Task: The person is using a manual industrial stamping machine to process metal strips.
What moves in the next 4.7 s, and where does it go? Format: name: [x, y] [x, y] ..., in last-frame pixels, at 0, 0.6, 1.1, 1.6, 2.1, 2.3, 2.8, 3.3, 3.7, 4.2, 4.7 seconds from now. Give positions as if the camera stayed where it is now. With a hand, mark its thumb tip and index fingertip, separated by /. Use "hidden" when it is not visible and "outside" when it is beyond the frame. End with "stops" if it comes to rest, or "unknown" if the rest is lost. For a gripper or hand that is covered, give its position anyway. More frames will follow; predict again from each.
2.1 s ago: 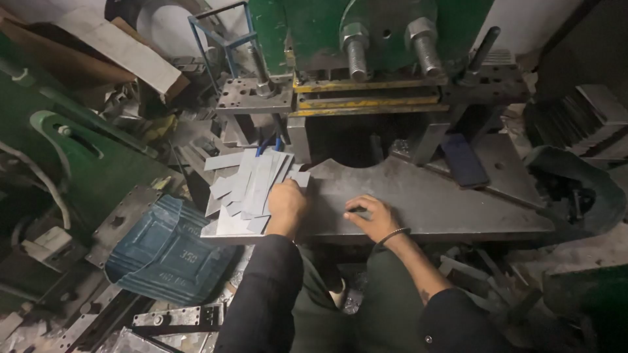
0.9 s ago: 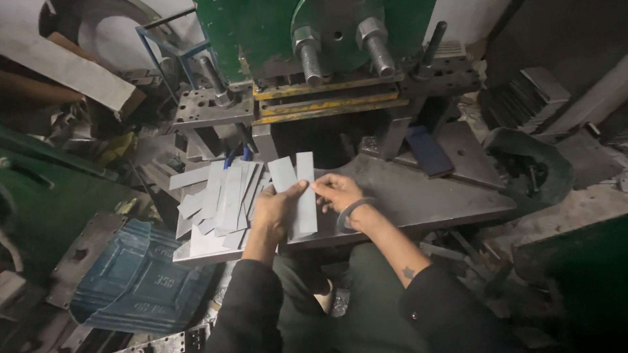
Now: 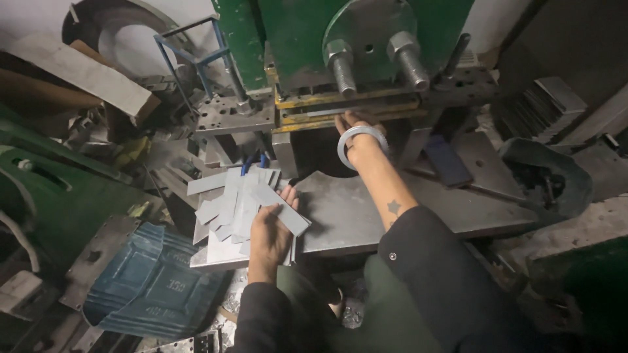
bunch of grey metal strips: [281, 209] [280, 204] [287, 206] [285, 204] [281, 205] [283, 204] [280, 207] [282, 213] [283, 209] [282, 212] [282, 226]
grey metal strip: [339, 111] [340, 115] [345, 114] [343, 114] [342, 117] [343, 115] [351, 144] [358, 173] [360, 191] [362, 215] [362, 215]
grey metal strip: hidden hidden hidden hidden hidden hidden hidden hidden hidden [298, 206] [338, 122]
left hand: [278, 208]/[282, 189] [279, 201]/[281, 187] [283, 204]/[287, 190] [285, 203]/[289, 191] [287, 202]/[284, 193] [285, 202]/[286, 190] [287, 199]/[285, 192] [278, 202]/[286, 192] [288, 200]/[291, 196] [291, 201]/[295, 202] [271, 198]/[285, 201]
right hand: [347, 115]/[355, 112] [346, 117]/[352, 118] [349, 118]/[356, 119] [348, 117]/[353, 120] [347, 119]/[353, 121] [348, 118]/[354, 120] [351, 118]/[356, 117] [365, 178]/[365, 180] [335, 199]/[338, 202] [298, 201]/[300, 200] [350, 126]/[357, 124]

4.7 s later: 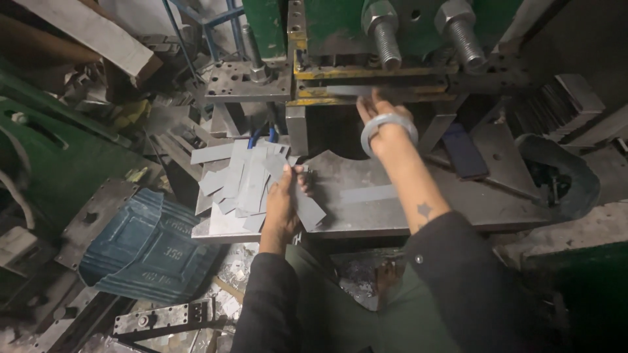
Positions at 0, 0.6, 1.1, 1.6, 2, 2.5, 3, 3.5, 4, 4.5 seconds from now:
bunch of grey metal strips: [297, 196] [297, 189] [298, 184] [297, 184] [300, 184] [297, 181] [297, 181] [295, 180] [297, 186] [298, 189]
grey metal strip: [363, 91] [367, 85] [376, 85] [375, 86] [373, 86] [372, 85] [374, 138] [376, 188] stops
grey metal strip: hidden hidden hidden hidden hidden hidden hidden [312, 169] [374, 97] [372, 87]
left hand: [288, 167]/[302, 171] [290, 165]/[303, 167] [298, 177]/[296, 164] [300, 185]/[296, 163] [302, 179]/[301, 163] [299, 171]/[298, 161] [299, 171]/[298, 162] [307, 173]/[304, 166] [306, 172]/[308, 164] [300, 168]/[309, 164]
right hand: [376, 97]/[384, 95] [372, 88]/[375, 90] [380, 88]/[383, 91] [380, 90]/[382, 92] [380, 90]/[384, 93] [379, 89]/[382, 92] [386, 91]/[384, 93] [366, 183]/[365, 188] [374, 103]/[378, 107] [372, 90]/[377, 93]

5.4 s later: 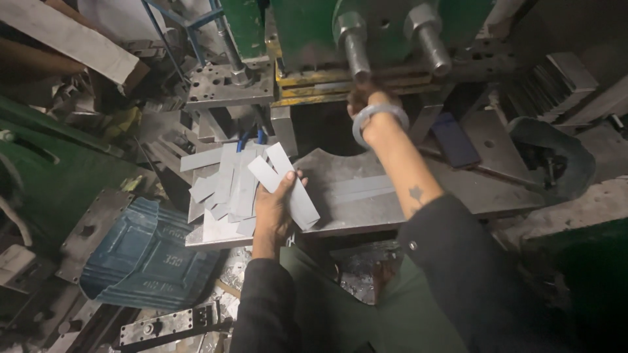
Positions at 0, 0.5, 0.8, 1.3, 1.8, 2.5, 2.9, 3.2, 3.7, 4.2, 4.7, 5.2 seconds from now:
bunch of grey metal strips: [286, 188] [293, 189] [286, 189] [288, 189] [287, 189] [286, 188] [289, 192] [292, 203] [293, 204] [289, 196] stops
grey metal strip: [358, 143] [361, 179] [361, 179] [361, 179] [361, 179] [361, 179] hidden hidden hidden hidden hidden hidden
grey metal strip: hidden [312, 183] [351, 122] [346, 85] [356, 82] [366, 121] [363, 179] [363, 179] [363, 179] [363, 179] hidden hidden
grey metal strip: hidden hidden hidden hidden hidden hidden [305, 192] [341, 117] [347, 84] [358, 84] [359, 131] [361, 179]
left hand: [292, 175]/[288, 168] [295, 175]/[295, 167] [282, 172]/[286, 164] [285, 172]/[290, 164] [285, 172]/[289, 163] [285, 171]/[287, 168] [297, 176]/[299, 173] [270, 169]/[286, 175] [268, 168]/[286, 173] [279, 183]/[281, 167] [289, 176]/[288, 163] [298, 174]/[301, 168]
right hand: [367, 89]/[366, 90] [325, 186]/[326, 189] [350, 123]/[356, 125] [352, 90]/[354, 90] [362, 84]/[362, 86] [372, 126]/[370, 129] [315, 187]/[315, 187] [345, 123]/[351, 124] [352, 88]/[357, 88] [364, 84]/[368, 89] [372, 87]/[371, 89] [329, 181]/[328, 184]

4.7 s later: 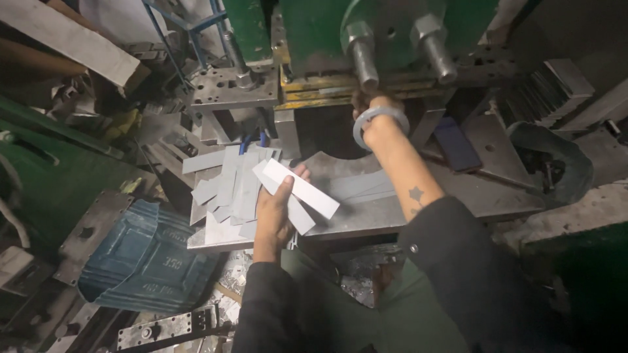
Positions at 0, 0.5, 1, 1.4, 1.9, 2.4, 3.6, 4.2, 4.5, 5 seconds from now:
grey metal strip: [360, 135] [362, 183] [362, 183] [362, 183] [362, 183] hidden hidden hidden hidden hidden
grey metal strip: [302, 188] [310, 193] [355, 93] [355, 88] [358, 89] [356, 91] [373, 202] stops
grey metal strip: hidden hidden hidden hidden hidden [293, 179] [349, 90] [358, 87] [360, 115] [364, 162]
left hand: [290, 180]/[289, 167] [299, 178]/[302, 172] [276, 172]/[289, 180] [275, 172]/[289, 179] [282, 186]/[279, 169] [291, 180]/[287, 167] [274, 172]/[292, 170] [270, 173]/[289, 170] [268, 179]/[285, 165] [265, 173]/[286, 163]
right hand: [372, 92]/[371, 94] [330, 185]/[329, 188] [362, 104]/[371, 105] [359, 87]/[362, 93] [366, 91]/[367, 98] [371, 91]/[369, 91] [357, 93]/[359, 95] [365, 88]/[369, 92] [370, 95]/[371, 91] [369, 166]/[367, 170]

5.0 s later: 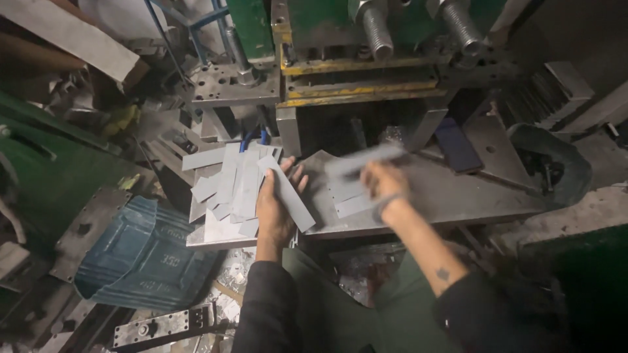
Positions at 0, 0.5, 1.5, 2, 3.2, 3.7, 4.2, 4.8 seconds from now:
grey metal strip: [366, 161] [364, 181] [364, 181] [364, 181] hidden hidden hidden hidden
grey metal strip: hidden [296, 197] [358, 87] [360, 87] [367, 186] stops
second bunch of grey metal strips: hidden hidden hidden hidden [293, 208] [289, 203] [287, 208] [327, 202]
left hand: [266, 171]/[287, 161] [277, 171]/[300, 164] [270, 172]/[290, 164] [270, 172]/[290, 163] [285, 172]/[285, 166] [303, 210]/[285, 193] [286, 188]/[274, 186] [327, 192]/[332, 180]
right hand: [370, 164]/[368, 168] [298, 190]/[301, 194] [367, 90]/[373, 94] [367, 90]/[372, 93] [381, 201]/[379, 206] [379, 200]/[377, 206] [379, 200]/[377, 206] [385, 199]/[353, 206]

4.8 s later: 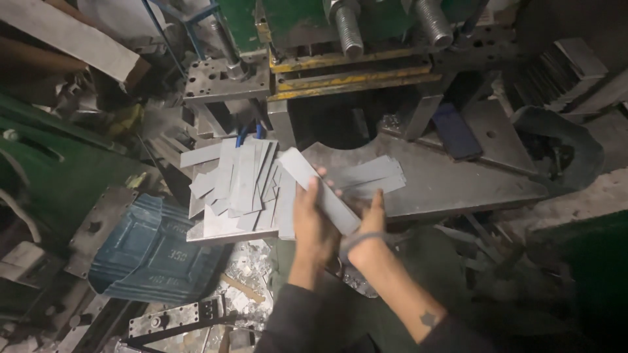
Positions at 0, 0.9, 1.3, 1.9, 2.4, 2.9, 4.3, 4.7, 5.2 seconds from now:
second bunch of grey metal strips: [319, 191] [296, 178] [293, 180] stops
grey metal strip: hidden hidden [309, 178] [343, 77] [352, 77] [354, 74] [358, 175] stops
grey metal strip: hidden hidden hidden hidden hidden hidden [351, 91] [344, 76] [351, 77]
left hand: [317, 180]/[323, 169] [297, 176]/[303, 168] [302, 177]/[300, 166] [293, 174]/[295, 163] stops
right hand: [379, 186]/[349, 195] [341, 169]/[338, 171] [320, 165]/[321, 167] [352, 82]/[357, 83] [359, 78]/[364, 79] [359, 76]/[363, 79] [355, 97]/[357, 97] [346, 77]/[351, 78] [355, 78]/[360, 89]

